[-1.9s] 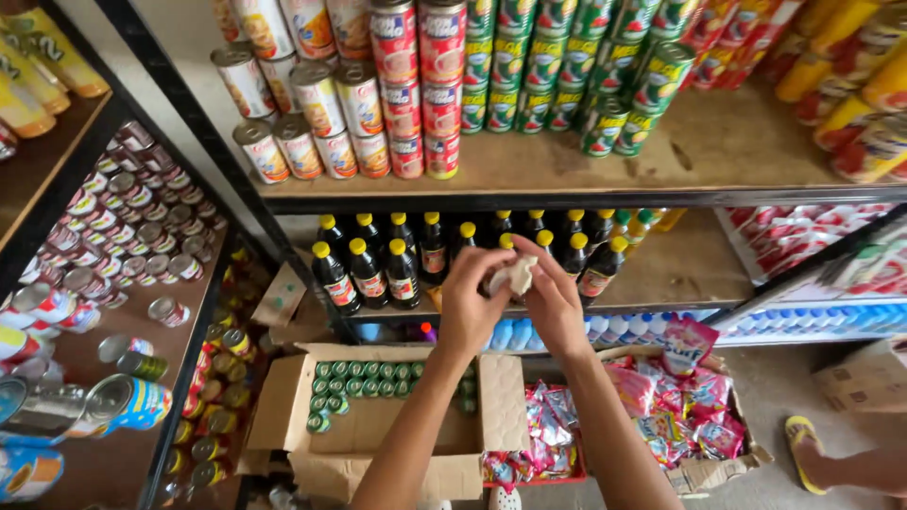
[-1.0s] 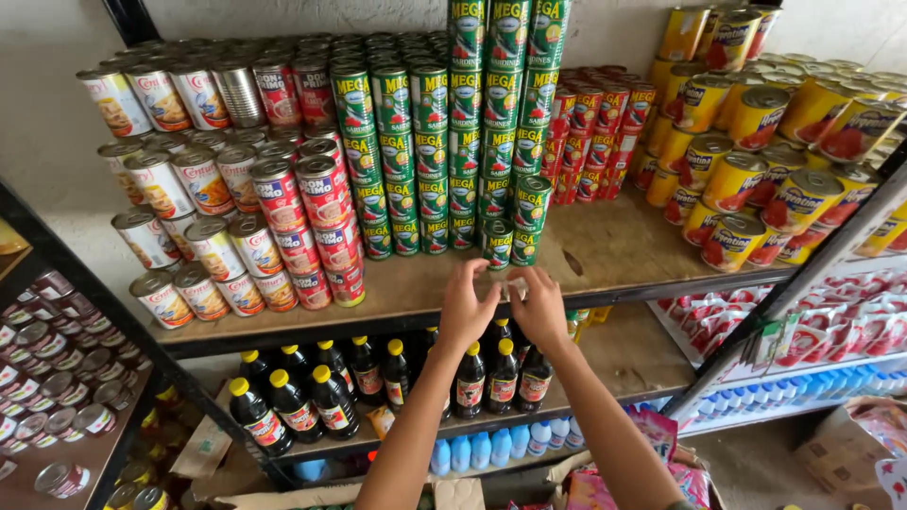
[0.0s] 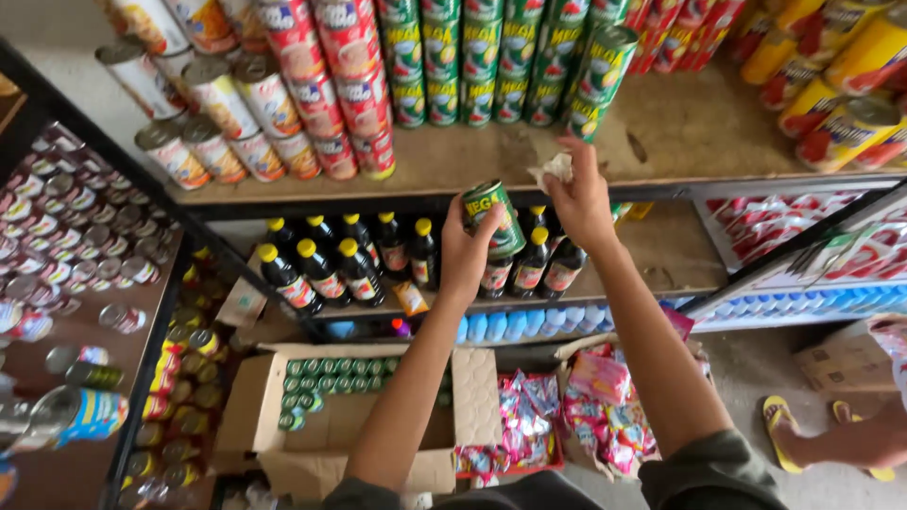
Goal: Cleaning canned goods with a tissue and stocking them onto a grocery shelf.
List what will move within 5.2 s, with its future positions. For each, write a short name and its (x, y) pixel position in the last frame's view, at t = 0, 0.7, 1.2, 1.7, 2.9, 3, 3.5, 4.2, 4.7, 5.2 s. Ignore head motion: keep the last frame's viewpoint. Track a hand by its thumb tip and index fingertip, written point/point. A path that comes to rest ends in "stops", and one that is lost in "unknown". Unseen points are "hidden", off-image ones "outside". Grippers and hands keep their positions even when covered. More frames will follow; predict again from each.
green Mega sardines can: (495, 220) (408, 351) (404, 330) (417, 350) (416, 351) (427, 362) (406, 344) (419, 354) (426, 354) (419, 343)
crumpled white tissue: (554, 170) (406, 328) (386, 351) (399, 364) (391, 351) (397, 335) (381, 358) (390, 324) (405, 325) (397, 345)
left hand: (502, 206)/(482, 188) (384, 312)/(389, 310) (376, 320)/(402, 314) (385, 326)/(409, 322) (395, 328)/(409, 313) (400, 330)/(416, 317) (366, 321)/(407, 307) (380, 327)/(407, 310) (398, 328)/(419, 311) (389, 322)/(412, 310)
right hand: (547, 184)/(559, 150) (399, 399)/(391, 351) (393, 420)/(375, 378) (399, 373)/(386, 362) (397, 354)/(385, 359) (402, 340)/(395, 343) (391, 360)/(383, 363) (399, 329)/(395, 328) (416, 328)/(416, 326) (400, 355)/(399, 353)

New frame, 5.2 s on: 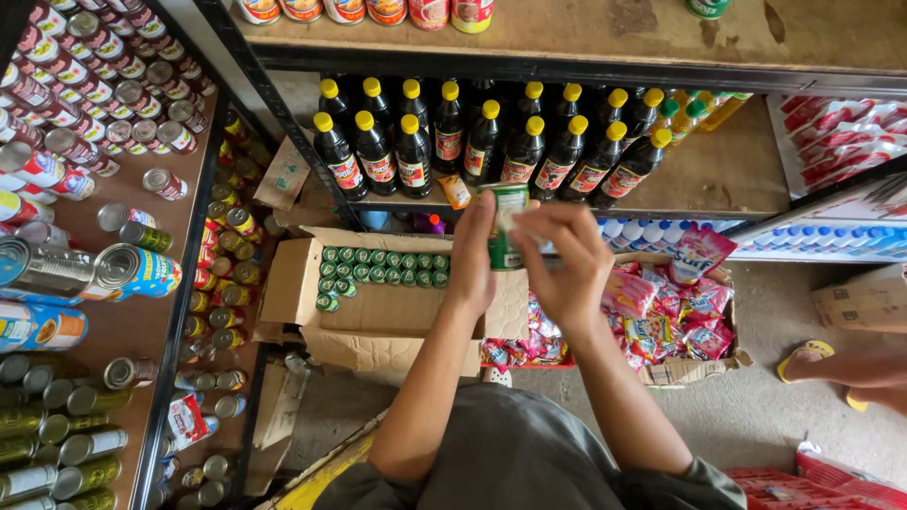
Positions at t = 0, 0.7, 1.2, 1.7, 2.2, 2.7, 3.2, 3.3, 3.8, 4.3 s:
crumpled white tissue: (513, 218) (513, 212) (533, 204) (526, 211) (523, 212) (511, 234) (493, 247) (497, 255) (504, 246) (503, 233)
left hand: (488, 197)/(506, 189) (491, 202)/(513, 192) (505, 198)/(527, 190) (500, 199)/(519, 194) (504, 201)/(522, 191) (493, 198)/(509, 187) (482, 193)/(497, 182) (478, 198)/(492, 188) (488, 204)/(495, 190) (485, 206)/(495, 198)
right hand: (514, 229)/(516, 226) (521, 216)/(523, 211) (530, 208)/(534, 200) (522, 216)/(524, 207) (522, 219)/(525, 207) (513, 239)/(517, 229) (497, 247)/(499, 241) (498, 252)/(502, 247) (512, 245)/(516, 237) (505, 239)/(511, 227)

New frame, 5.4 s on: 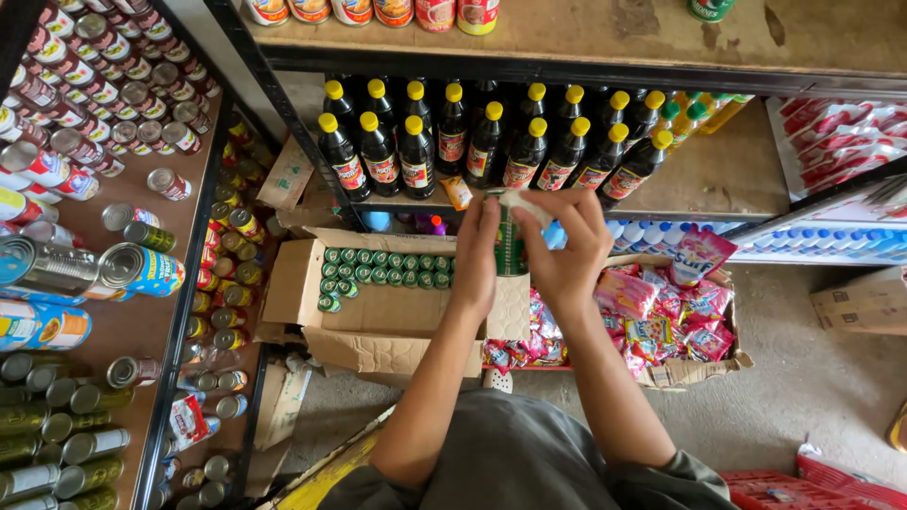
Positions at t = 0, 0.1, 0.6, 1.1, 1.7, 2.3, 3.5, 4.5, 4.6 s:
green Mega sardines can: (510, 235) (497, 221) (497, 219) (499, 224) (504, 223) (524, 244) (497, 217) (505, 219) (518, 230)
crumpled white tissue: (519, 204) (501, 240) (494, 248) (498, 246) (511, 254) (535, 206) (501, 251) (506, 251) (520, 217)
left hand: (492, 201)/(505, 189) (471, 198)/(487, 188) (480, 193)/(496, 180) (474, 194)/(499, 184) (497, 197)/(506, 191) (505, 208)/(517, 202) (487, 191)/(498, 191) (486, 194)/(497, 196) (497, 197)/(512, 199)
right hand: (515, 210)/(522, 196) (502, 240)/(507, 225) (496, 254)/(499, 242) (499, 247)/(503, 236) (511, 247)/(520, 238) (528, 210)/(536, 198) (501, 251)/(505, 237) (504, 249)/(508, 236) (514, 219)/(520, 204)

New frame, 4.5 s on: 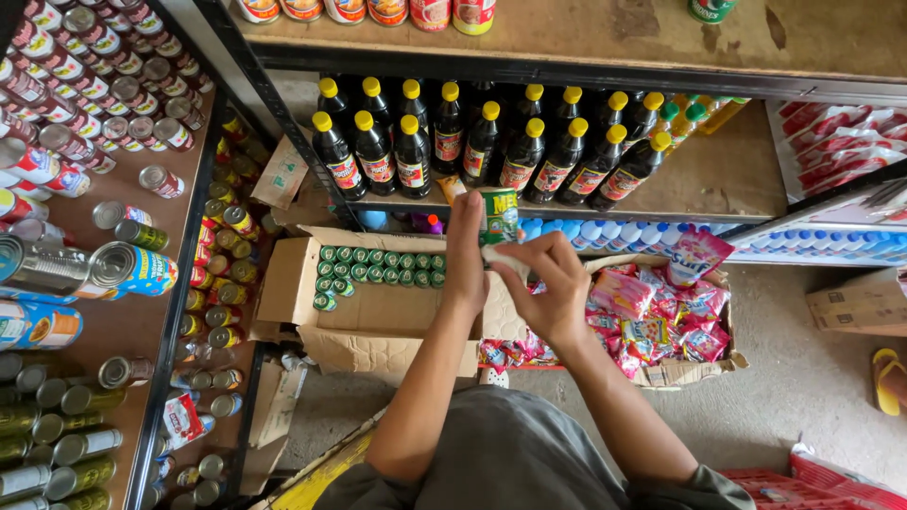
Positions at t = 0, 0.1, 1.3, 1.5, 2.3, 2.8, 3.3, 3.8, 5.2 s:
green Mega sardines can: (499, 224) (512, 235) (495, 226) (502, 231) (491, 226) (496, 232) (505, 237) (512, 247) (502, 237)
crumpled white tissue: (499, 256) (513, 223) (495, 244) (501, 233) (499, 265) (496, 265) (505, 256) (518, 234) (524, 261)
left hand: (479, 200)/(491, 201) (490, 202)/(505, 204) (475, 200)/(494, 207) (485, 198)/(492, 194) (479, 201)/(490, 196) (476, 204)/(488, 211) (488, 204)/(495, 195) (495, 210)/(510, 203) (518, 232)/(508, 205)
right hand: (496, 254)/(501, 241) (507, 224)/(513, 210) (493, 251)/(499, 235) (500, 238)/(507, 224) (493, 264)/(501, 246) (491, 258)/(499, 245) (502, 252)/(509, 237) (511, 238)/(521, 221) (519, 259)/(515, 253)

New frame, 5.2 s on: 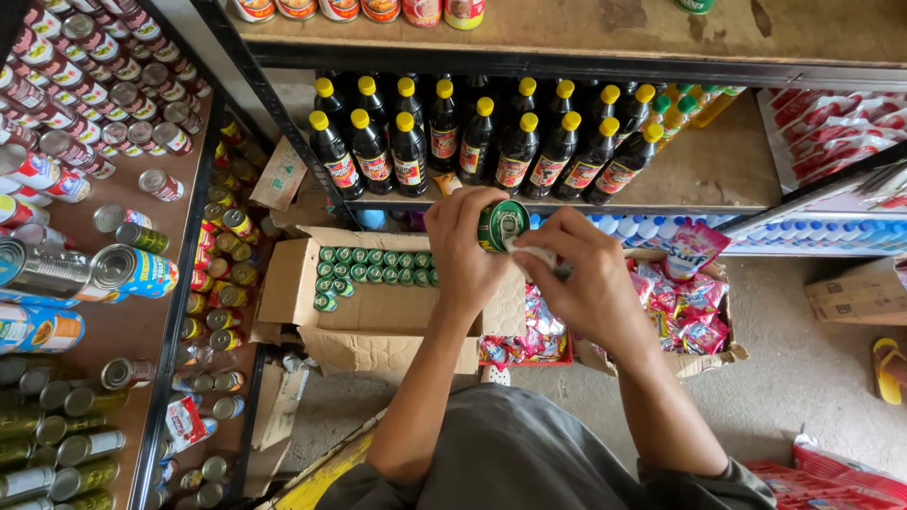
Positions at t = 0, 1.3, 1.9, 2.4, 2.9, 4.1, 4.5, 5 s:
green Mega sardines can: (502, 227) (496, 222) (501, 221) (500, 224) (491, 220) (470, 216) (483, 227) (475, 219)
crumpled white tissue: (524, 249) (524, 227) (515, 222) (511, 224) (510, 212) (549, 229) (503, 231) (475, 252)
left hand: (517, 222)/(507, 194) (509, 226)/(502, 191) (513, 226)/(509, 194) (513, 226)/(510, 196) (504, 218)/(496, 191) (465, 191)/(462, 182) (455, 192)/(483, 204) (447, 187)/(477, 195)
right hand: (519, 248)/(516, 242) (520, 223)/(520, 219) (512, 220)/(514, 218) (513, 221)/(514, 218) (513, 214)/(514, 215) (536, 224)/(541, 219) (509, 232)/(497, 235) (488, 250)/(481, 253)

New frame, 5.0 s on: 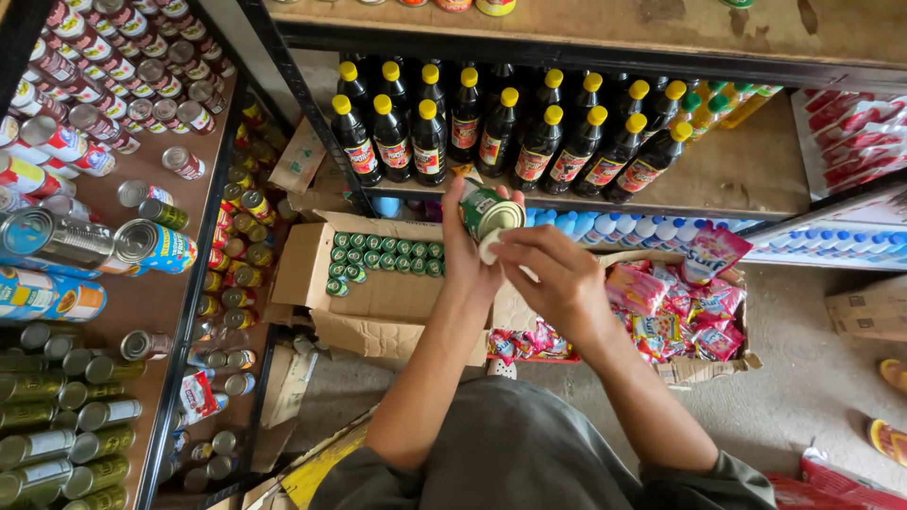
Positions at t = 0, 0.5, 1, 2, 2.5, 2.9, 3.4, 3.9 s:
green Mega sardines can: (490, 215) (495, 220) (492, 227) (485, 242) (423, 244) (352, 254) (377, 287) (374, 278)
crumpled white tissue: (490, 248) (503, 225) (499, 249) (493, 238) (402, 259) (399, 269) (400, 305) (395, 292)
left hand: (464, 181)/(494, 191) (476, 186)/(500, 201) (467, 192)/(495, 206) (461, 208)/(488, 218) (389, 214)/(420, 220) (370, 243)/(335, 230) (385, 288)/(361, 276) (378, 288)/(347, 284)
right hand: (504, 247)/(496, 249) (510, 237)/(502, 239) (508, 249)/(503, 254) (496, 241)/(493, 246) (416, 258)/(405, 255) (389, 256)/(391, 269) (389, 295)/(388, 294) (383, 287)/(381, 279)

